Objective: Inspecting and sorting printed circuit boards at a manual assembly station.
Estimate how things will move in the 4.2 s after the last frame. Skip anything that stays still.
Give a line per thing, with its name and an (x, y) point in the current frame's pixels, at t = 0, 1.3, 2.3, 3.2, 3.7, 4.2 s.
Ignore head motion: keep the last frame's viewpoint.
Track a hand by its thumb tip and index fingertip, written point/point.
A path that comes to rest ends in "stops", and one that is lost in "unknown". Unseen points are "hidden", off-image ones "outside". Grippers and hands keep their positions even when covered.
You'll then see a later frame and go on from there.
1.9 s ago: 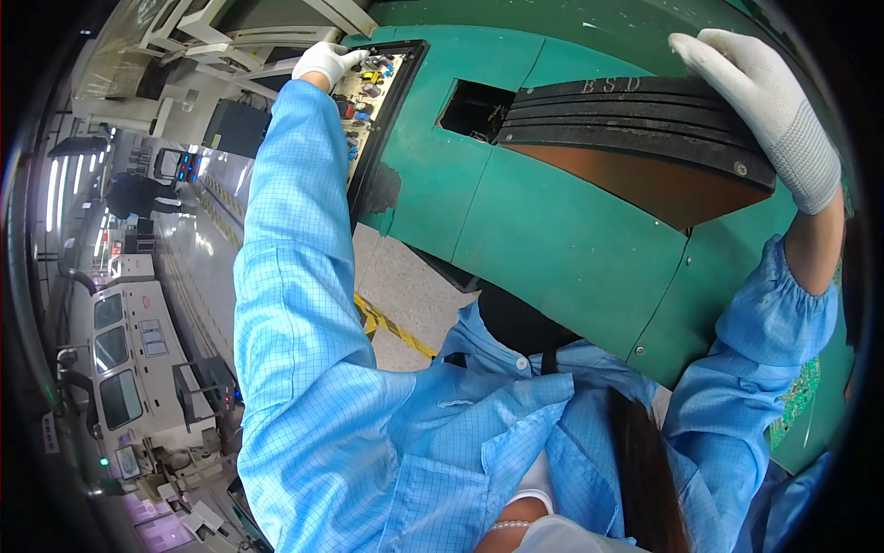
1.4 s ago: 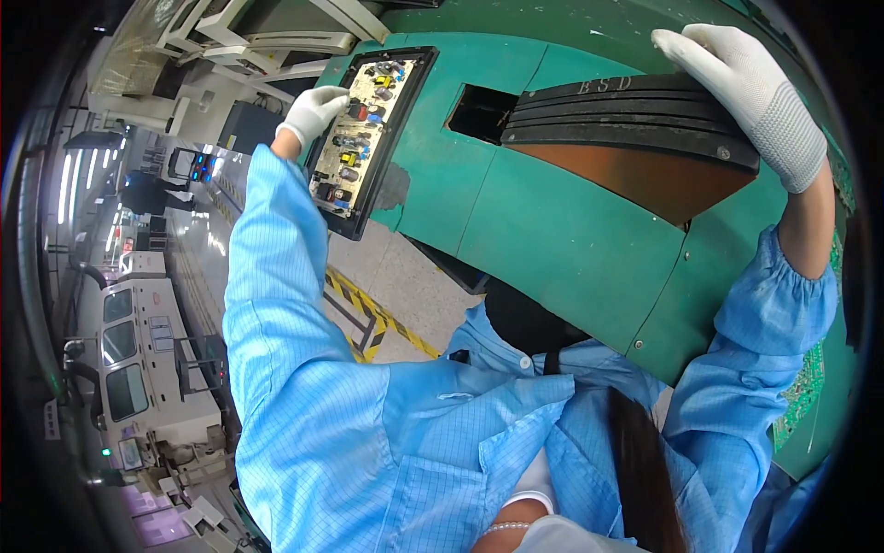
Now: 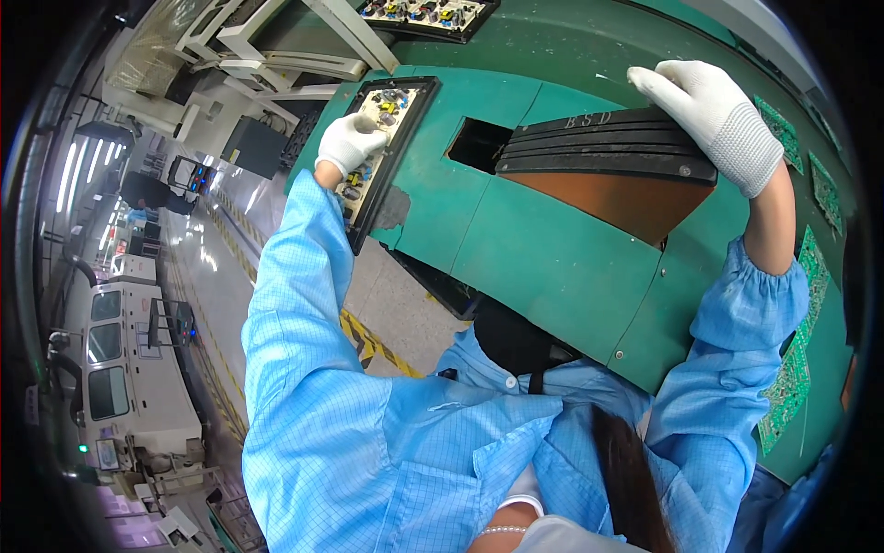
green circuit board: (389, 111) (391, 110) (463, 91) (583, 113) (612, 82) (619, 228)
green circuit board: (358, 182) hidden (441, 242) (451, 165) (510, 116) (482, 218)
left hand: (385, 136)/(374, 132) (397, 119)/(385, 116) (434, 91)/(447, 70) (494, 137)/(517, 44) (543, 96)/(587, 36) (528, 225)/(540, 211)
right hand: (634, 73)/(667, 99) (634, 68)/(668, 95) (638, 85)/outside (795, 121)/(789, 68) unknown

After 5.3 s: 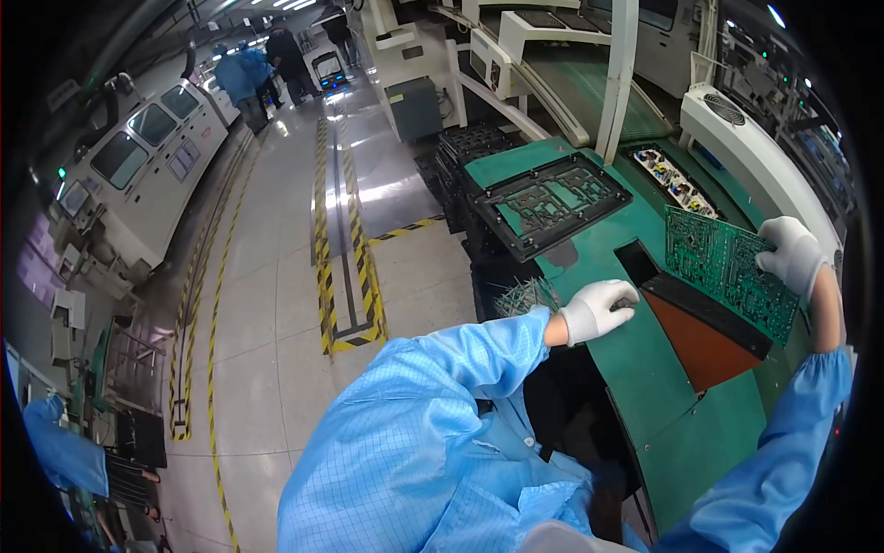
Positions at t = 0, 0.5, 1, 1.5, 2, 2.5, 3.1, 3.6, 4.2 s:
green circuit board: (760, 286) (759, 281) (735, 285) (721, 347) (735, 437) (777, 428) (786, 358) (792, 368) (792, 368)
green circuit board: (698, 252) (689, 242) (679, 257) (659, 289) (693, 350) (667, 381) (649, 382) (680, 427) (785, 404)
left hand: (630, 313)/(631, 302) (618, 308)/(620, 298) (618, 313)/(621, 304) (585, 260)/(631, 251) (674, 355)/(679, 327) (646, 370)/(660, 349) (635, 364)/(651, 343) (673, 381)/(678, 373) (640, 369)/(653, 362)
right hand: (766, 264)/(766, 238) (754, 248)/(765, 238) (758, 284)/(763, 280) (753, 404)/(768, 379) (745, 436)/(761, 420) (795, 410)/(793, 429) (794, 338)/(797, 339) (689, 454)/(693, 434) (798, 424)/(785, 424)

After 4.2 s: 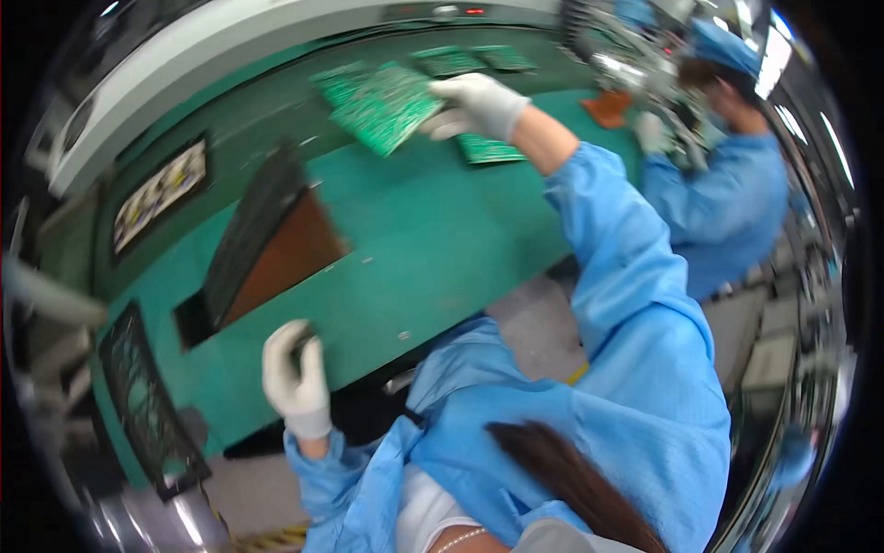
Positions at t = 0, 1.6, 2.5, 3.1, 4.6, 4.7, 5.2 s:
black PCB carrier tray: (160, 194) (192, 186) (138, 293) (151, 427) (149, 414) stops
green circuit board: (388, 108) (256, 136) stops
green circuit board: (138, 212) (157, 206) (145, 342) (171, 467) (166, 453) stops
green circuit board: (184, 171) (219, 160) (151, 279) (123, 382) stops
left hand: (308, 346)/(299, 331) (198, 208)/(193, 205) (94, 314)/(97, 306) (110, 443)/(110, 437) (118, 453)/(116, 450) (127, 457)/(125, 454) (219, 478)/(182, 475)
right hand: (422, 85)/(414, 104) (329, 179)/(307, 180) (329, 163)/(312, 165) (302, 177)/(286, 181) (335, 162)/(315, 160) (333, 162)/(313, 161) (348, 158)/(326, 168)

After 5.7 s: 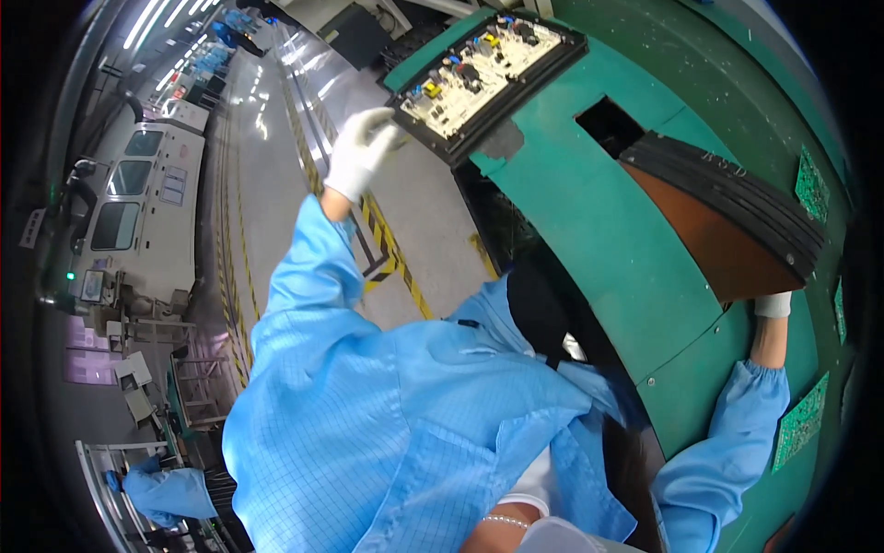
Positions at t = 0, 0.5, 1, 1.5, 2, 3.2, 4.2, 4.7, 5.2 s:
left hand: (398, 133)/(394, 113) (409, 139)/(418, 115) (398, 99)/(395, 91) (460, 55)/(445, 52) (478, 49)/(472, 44) (568, 56)/(558, 34) (540, 24)/(535, 18) (501, 4)/(490, 2) (509, 21)/(502, 14)
right hand: (786, 257)/(773, 234) (788, 265)/(777, 240) (782, 259)/(773, 236) (777, 259)/(771, 233) (772, 257)/(770, 231) (758, 254)/(761, 232) (770, 288)/(773, 262) unknown

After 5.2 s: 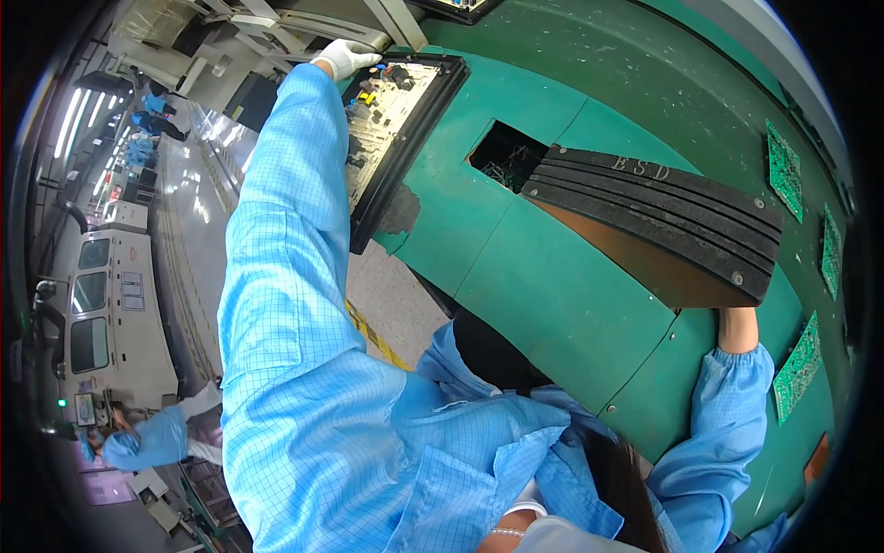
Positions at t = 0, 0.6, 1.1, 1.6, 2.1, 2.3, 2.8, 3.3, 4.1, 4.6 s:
green circuit board: (365, 162) (365, 162) (365, 162) (358, 166) (324, 147) (307, 150) (517, 264) (572, 267) (549, 125) (602, 223)
green circuit board: (399, 93) (399, 93) (399, 93) (399, 88) (362, 66) (337, 42) (713, 261) (717, 233) (670, 98) (685, 220)
left hand: (380, 61)/(373, 54) (370, 59)/(361, 56) (373, 106)/(360, 104) (368, 110)/(355, 105) (342, 84)/(336, 80) (315, 66)/(321, 49) (648, 287)/(674, 233) (643, 311)/(671, 256) (622, 140)/(633, 117) (583, 246)/(638, 235)

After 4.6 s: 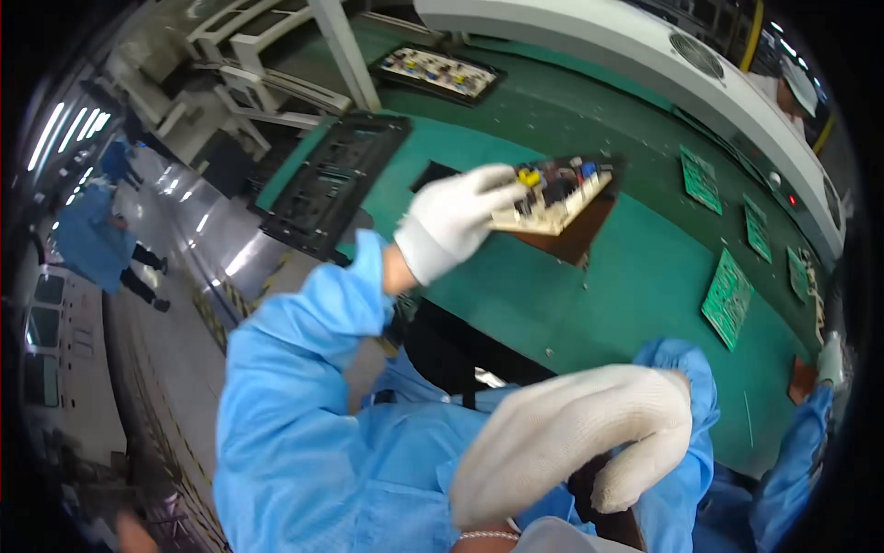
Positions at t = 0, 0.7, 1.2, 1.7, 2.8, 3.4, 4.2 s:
green circuit board: (504, 210) (401, 205) (417, 188) (403, 118) (424, 233) (518, 235) (524, 291)
green circuit board: (564, 194) (426, 132) (394, 110) (517, 142) (530, 228) (640, 287) (655, 158)
left hand: (488, 213)/(519, 192) (405, 181)/(407, 164) (392, 132)/(390, 111) (407, 105)/(410, 70) (371, 200)/(375, 188) (498, 250)/(490, 225) (507, 293)/(510, 264)
right hand: (613, 523)/(501, 503) outside/(506, 535) outside/(503, 492) (518, 114)/(548, 92) (576, 264)/(554, 223) (649, 294)/(672, 266) (670, 156)/(673, 160)

